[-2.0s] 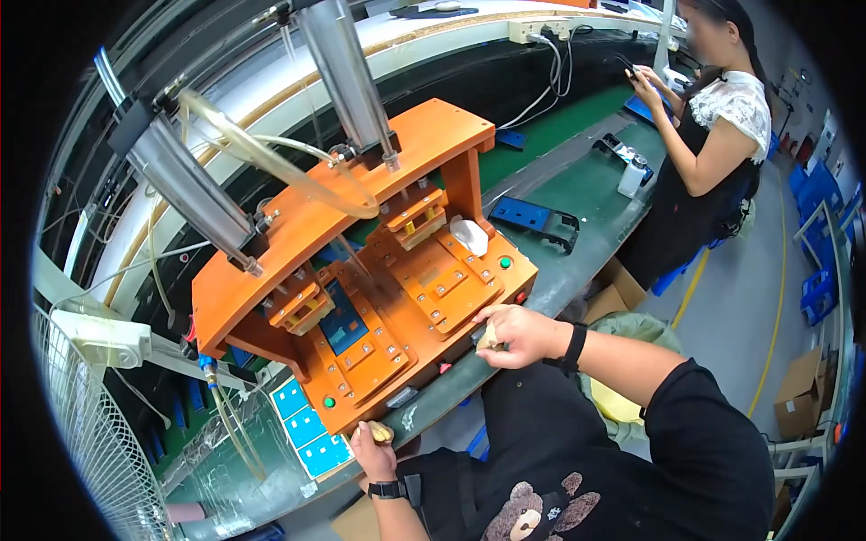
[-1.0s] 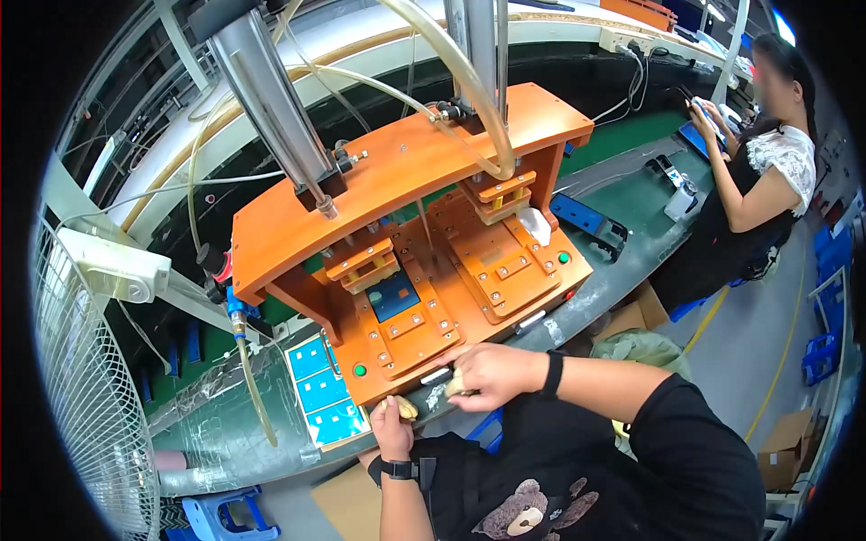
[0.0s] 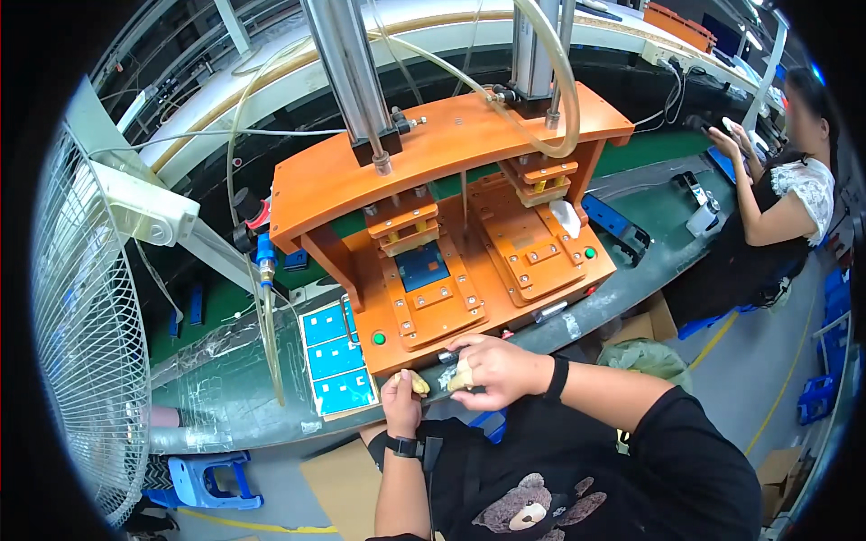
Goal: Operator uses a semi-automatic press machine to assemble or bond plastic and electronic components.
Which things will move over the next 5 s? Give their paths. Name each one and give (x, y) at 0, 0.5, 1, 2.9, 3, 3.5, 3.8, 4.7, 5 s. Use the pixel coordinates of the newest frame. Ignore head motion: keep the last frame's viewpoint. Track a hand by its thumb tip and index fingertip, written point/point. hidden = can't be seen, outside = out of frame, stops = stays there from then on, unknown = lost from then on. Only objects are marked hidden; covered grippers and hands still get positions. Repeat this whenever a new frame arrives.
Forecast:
left hand: (402, 370)/(415, 383) (403, 371)/(416, 382) (402, 372)/(415, 382) (378, 366)/(390, 383) (378, 366)/(390, 384) (379, 370)/(390, 387) (381, 371)/(390, 390) (398, 377)/(411, 390) (398, 375)/(411, 388)
right hand: (462, 396)/(461, 390) (458, 385)/(465, 381) (460, 386)/(469, 380) (395, 329)/(405, 331) (392, 326)/(404, 329) (399, 331)/(419, 334) (407, 335)/(427, 336) (441, 343)/(468, 338) (442, 344)/(469, 344)

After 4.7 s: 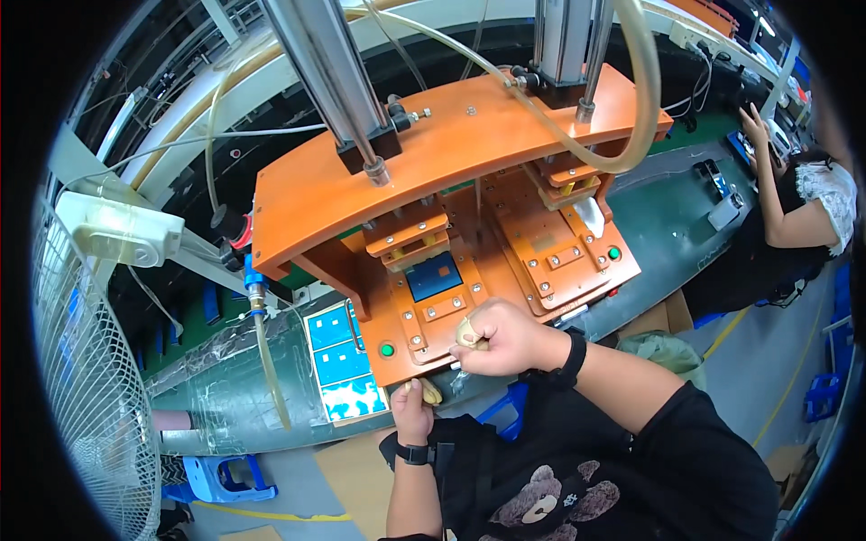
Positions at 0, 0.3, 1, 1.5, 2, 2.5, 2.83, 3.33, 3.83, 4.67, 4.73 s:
left hand: (412, 380)/(425, 393) (412, 378)/(426, 390) (419, 381)/(433, 391) (446, 410)/(456, 419) (442, 426)/(440, 425) (437, 411)/(434, 415) (447, 406)/(442, 407) (452, 404)/(449, 403) (452, 399)/(452, 397) (441, 404)/(445, 401) (442, 404)/(445, 402)
right hand: (458, 356)/(487, 350) (459, 358)/(488, 357) (476, 355)/(498, 356) (508, 377)/(512, 376) (477, 399)/(482, 397) (482, 352)/(489, 355) (491, 333)/(491, 340) (485, 341)/(484, 347) (475, 344)/(471, 350) stops

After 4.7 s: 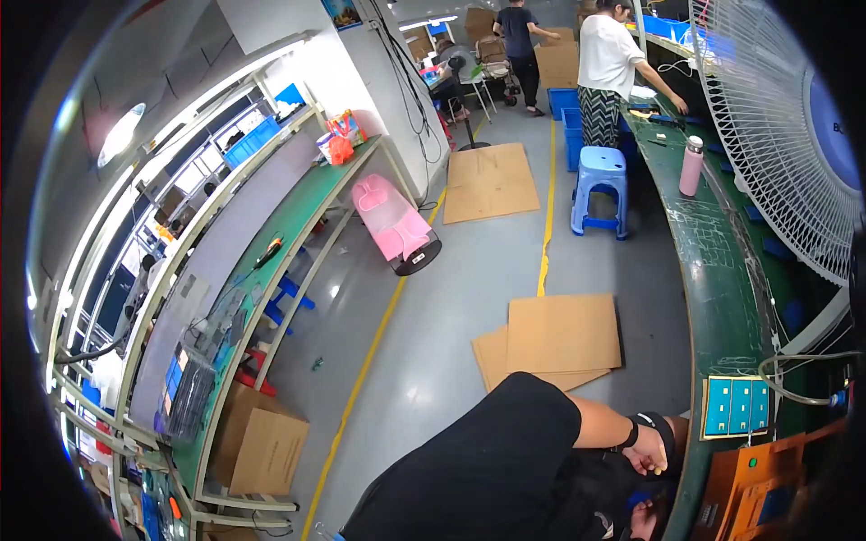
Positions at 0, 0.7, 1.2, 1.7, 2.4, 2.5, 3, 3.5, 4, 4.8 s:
left hand: (663, 467)/(662, 470) (669, 473)/(665, 478) (632, 516)/(630, 523) (658, 486)/(656, 494) (650, 484)/(652, 489) (653, 486)/(652, 491) (650, 484)/(648, 487) (646, 475)/(643, 481) (638, 458)/(635, 464) (614, 536)/outside
right hand: (661, 497)/(660, 498) (660, 520)/(660, 510) (629, 525)/(627, 515) (638, 533)/(638, 523) (637, 523)/(636, 515) stops

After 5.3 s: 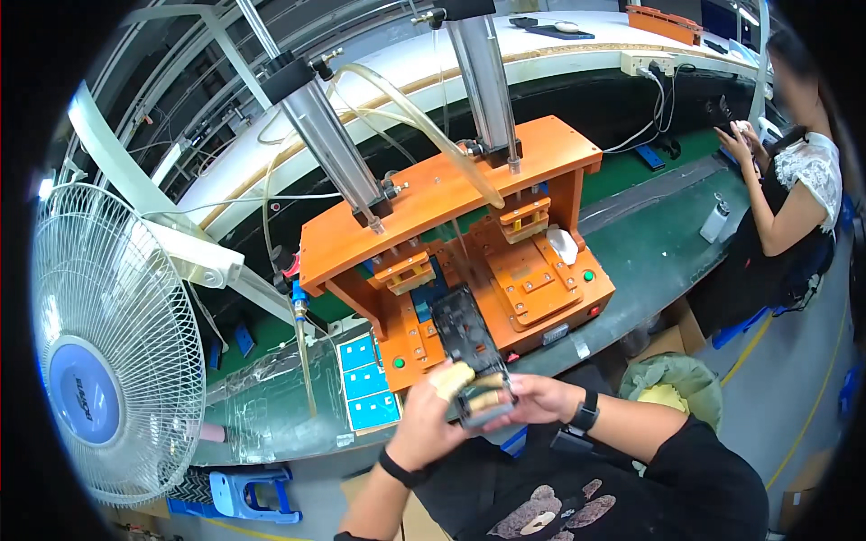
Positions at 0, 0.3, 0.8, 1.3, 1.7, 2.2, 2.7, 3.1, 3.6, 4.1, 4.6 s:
black plastic housing frame: (470, 352) (432, 309) (438, 307) (438, 321) (438, 321) (438, 321) (438, 321) (444, 310) (650, 259) (714, 116) (714, 116)
blue adhesive panel: (426, 298) hidden hidden hidden hidden hidden hidden hidden (638, 249) (726, 130) (726, 130)
blue adhesive panel: (372, 410) (372, 410) (372, 410) (372, 410) (372, 410) (371, 406) (290, 433) (443, 414) (424, 309) (420, 294) (418, 295)
left hand: (481, 417)/(470, 374) (427, 352)/(424, 313) (436, 357)/(431, 308) (419, 394)/(402, 363) (407, 419)/(388, 400) (399, 419)/(395, 417) (277, 444)/(279, 445) (404, 398)/(405, 392) (395, 290)/(392, 280) (391, 284)/(387, 275) (402, 284)/(387, 270)
right hand: (511, 386)/(471, 385) (512, 399)/(486, 399) (524, 419)/(503, 414) (501, 432)/(483, 427) (461, 449)/(446, 439) (420, 438)/(405, 421) (438, 389)/(425, 366) (493, 331)/(481, 313) (687, 290)/(680, 286) (658, 292)/(664, 287) (599, 352)/(594, 349)

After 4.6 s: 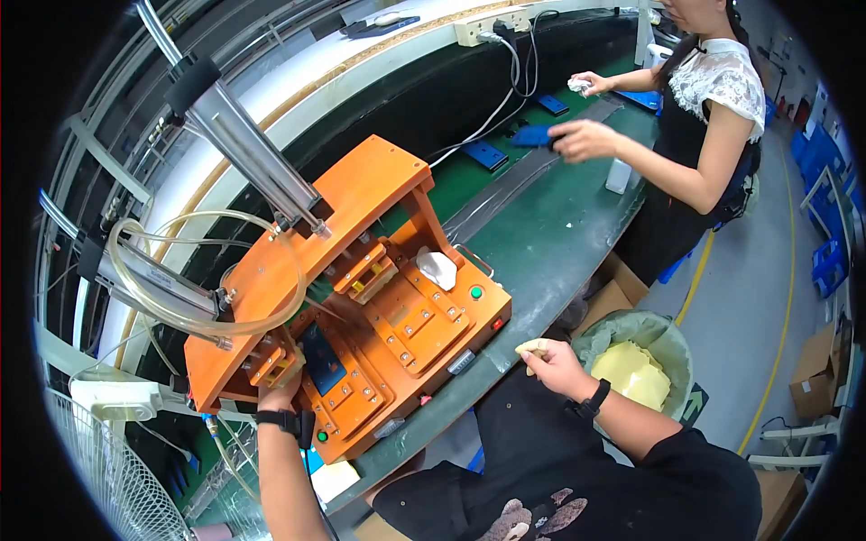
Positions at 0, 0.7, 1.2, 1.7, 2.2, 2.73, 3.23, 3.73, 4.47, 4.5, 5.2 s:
black plastic housing frame: (516, 127) (516, 127) (492, 131) (510, 151) (413, 416) (322, 395) (331, 398) (331, 398) (331, 398) (331, 398) (259, 435)
blue adhesive panel: (313, 461) (313, 461) (313, 461) (313, 461) (313, 461) (313, 461) (313, 461) (313, 461) (266, 474) (262, 482) (349, 432)
left hand: (302, 352)/(286, 341) (329, 426)/(314, 405) (328, 441)/(310, 416) (320, 436)/(308, 416) (494, 493)/(460, 453) (345, 413)/(325, 379) (345, 437)/(312, 401) (328, 456)/(314, 445) (256, 483)/(261, 482) (245, 496)/(248, 495) (313, 424)/(304, 409)
right hand: (523, 356)/(518, 354) (510, 173)/(520, 158) (502, 153)/(509, 146) (536, 161)/(533, 170) (514, 469)/(460, 454) (441, 456)/(418, 451) (459, 471)/(439, 461) (430, 493)/(410, 481) (391, 494)/(362, 481) (389, 497)/(360, 484) (434, 363)/(424, 344)

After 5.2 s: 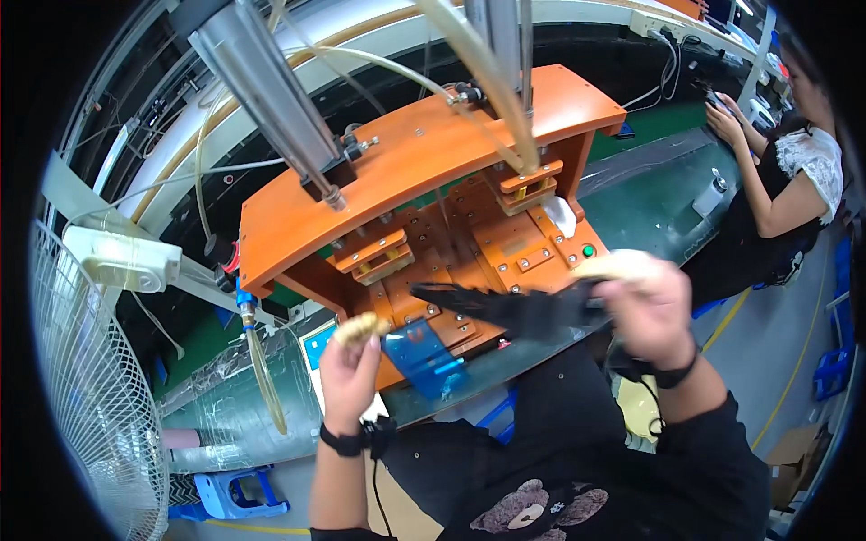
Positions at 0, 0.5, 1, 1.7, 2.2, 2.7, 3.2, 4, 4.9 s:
black plastic housing frame: (511, 308) (659, 223) (783, 125) (783, 125) (783, 125) (783, 125) (783, 125) (783, 125) hidden
blue adhesive panel: (425, 358) (407, 267) (397, 275) (414, 275) stops
left hand: (375, 340)/(370, 319) (360, 260)/(357, 243) (346, 262)/(344, 249) (431, 410)/(425, 384) (518, 452)/(522, 438) outside outside outside (377, 385)/(358, 363)
right hand: (596, 296)/(587, 273) (679, 273)/(669, 269) (662, 301)/(663, 293) (614, 348)/(610, 327) unknown

